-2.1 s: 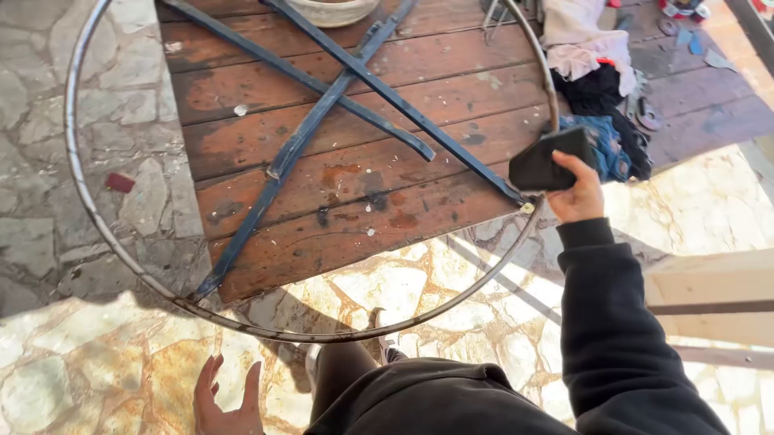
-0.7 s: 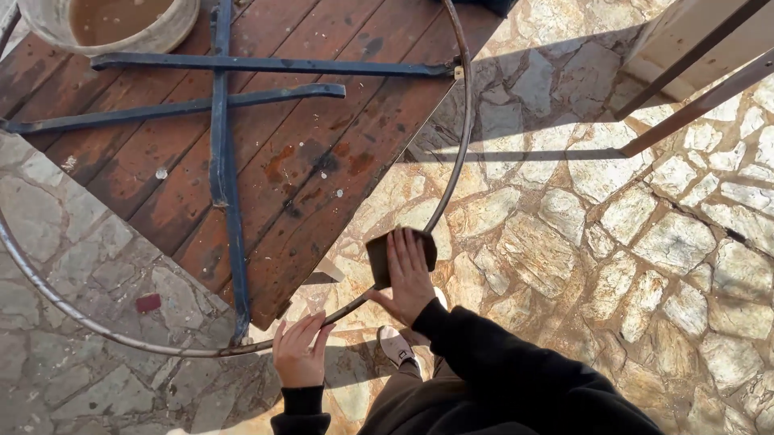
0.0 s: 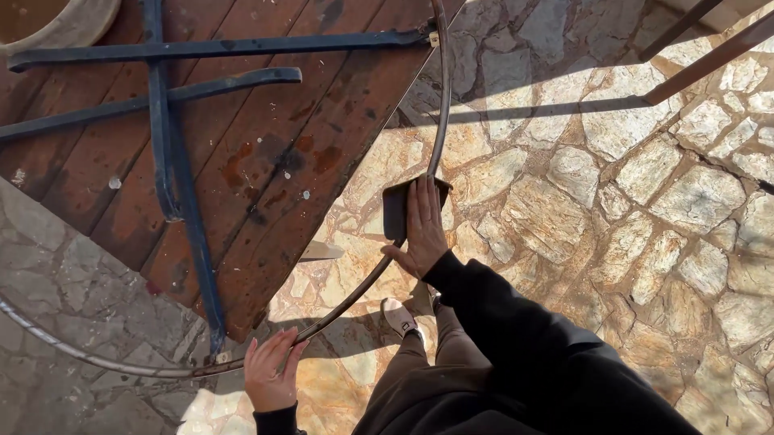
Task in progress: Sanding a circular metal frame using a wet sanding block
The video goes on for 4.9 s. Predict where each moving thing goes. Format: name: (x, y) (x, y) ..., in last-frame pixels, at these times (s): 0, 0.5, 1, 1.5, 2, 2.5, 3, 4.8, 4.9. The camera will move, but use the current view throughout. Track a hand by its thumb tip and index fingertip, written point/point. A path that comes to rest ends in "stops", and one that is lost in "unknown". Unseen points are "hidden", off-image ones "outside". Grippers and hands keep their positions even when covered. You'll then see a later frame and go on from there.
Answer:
dark sanding block: (411, 209) (408, 215) (383, 241) (400, 205) (442, 99) (424, 197) (430, 166) (433, 153) (442, 100)
right hand: (382, 250)/(413, 187) (382, 261)/(421, 197) (369, 289)/(393, 224) (388, 237)/(417, 181) (425, 133)/(452, 98) (387, 202)/(421, 169) (388, 176)/(437, 142) (433, 203)/(413, 142) (447, 149)/(428, 84)

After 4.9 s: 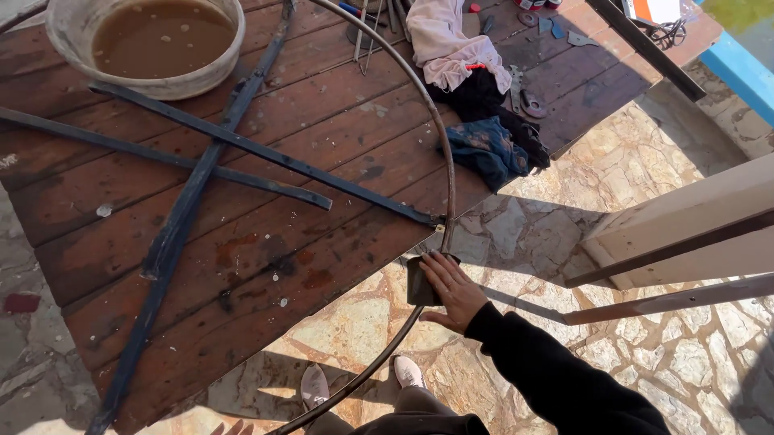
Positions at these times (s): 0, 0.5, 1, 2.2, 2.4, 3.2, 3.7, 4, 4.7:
dark sanding block: (428, 279) (431, 254) (429, 293) (404, 317) (390, 339) (271, 424) (270, 413) (260, 423) outside
right hand: (418, 319)/(422, 262) (418, 299)/(419, 241) (436, 347)/(416, 283) (397, 360)/(392, 311) (395, 375)/(378, 324) outside/(271, 408) outside/(256, 431) outside outside

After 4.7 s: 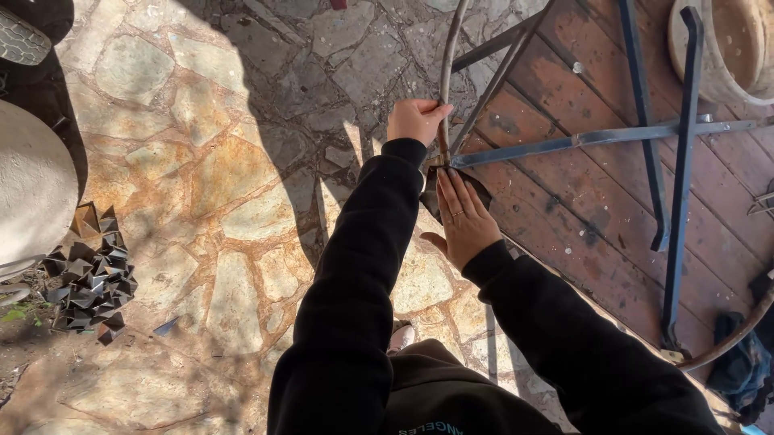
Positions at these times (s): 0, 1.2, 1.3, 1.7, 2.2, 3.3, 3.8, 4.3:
dark sanding block: (452, 193) (454, 208) (454, 209) (448, 218) (458, 264) (487, 294) (501, 305) (479, 287)
left hand: (454, 108)/(440, 105) (453, 108)/(439, 106) (452, 111)/(438, 108) (454, 114)/(437, 110) (449, 110)/(431, 107) (448, 111)/(431, 105) (444, 108)/(427, 104) (438, 106)/(421, 102)
right hand: (417, 236)/(435, 182) (418, 249)/(438, 199) (424, 249)/(443, 199) (426, 231)/(438, 209) (458, 275)/(481, 260) (494, 314)/(497, 299) (508, 323)/(510, 310) (487, 301)/(489, 285)

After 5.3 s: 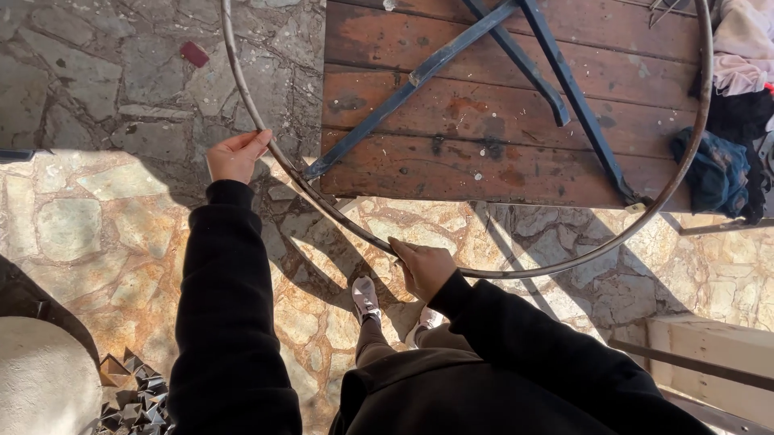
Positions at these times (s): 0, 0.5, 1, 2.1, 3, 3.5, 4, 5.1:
dark sanding block: (403, 256) (502, 272) (597, 245) (576, 255) (626, 223) (590, 254) (637, 237) (575, 280)
left hand: (274, 127)/(262, 131) (275, 126)/(262, 128) (265, 126)/(259, 130) (253, 130)/(254, 138) (251, 36)/(251, 53) unknown
right hand: (399, 262)/(389, 241) (490, 279)/(486, 265) (569, 258)/(588, 229) (543, 276)/(572, 238) (588, 221)/(621, 224) (631, 247)/(597, 234) (706, 244)/(645, 223) (639, 264)/(575, 256)

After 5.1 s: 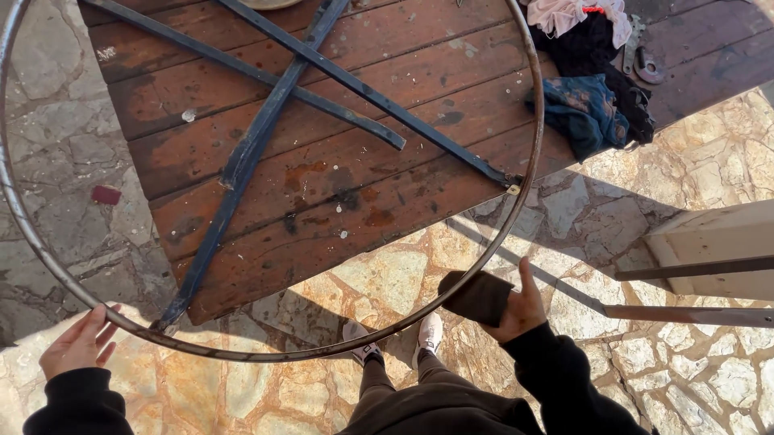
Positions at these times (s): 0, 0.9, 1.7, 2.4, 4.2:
dark sanding block: (475, 296) (444, 306) (453, 328) (424, 321) (400, 372)
left hand: (104, 306)/(105, 310) (105, 309)/(108, 310) (106, 309)/(108, 310) (110, 312)/(111, 310) (365, 399)/(374, 372)
right hand: (526, 255)/(468, 270) (495, 269)/(443, 284) (491, 289)/(440, 307) (467, 290)/(410, 314) (435, 301)/(424, 332)

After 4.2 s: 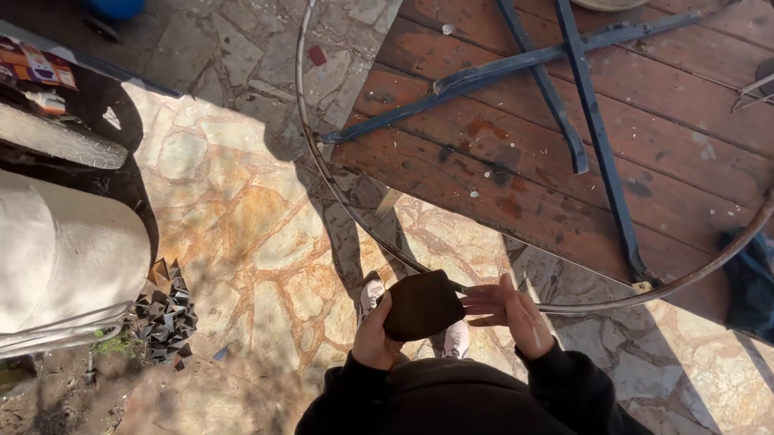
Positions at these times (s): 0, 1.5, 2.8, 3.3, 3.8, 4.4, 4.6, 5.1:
dark sanding block: (423, 304) (414, 254) (397, 241) (414, 254) (410, 250) (426, 254) (382, 222) (374, 212)
left hand: (386, 294)/(404, 289) (449, 255)/(416, 252) (443, 234)/(399, 235) (474, 245)/(408, 239) (456, 235)/(407, 246) (473, 241)/(415, 243) (437, 215)/(383, 220) (428, 210)/(371, 204)
right hand: (505, 274)/(467, 294) (541, 301)/(547, 260) (544, 302)/(559, 260) (550, 300)/(567, 259) (547, 301)/(565, 260) (562, 294)/(581, 258) (558, 289)/(579, 254) (575, 254)/(605, 242)

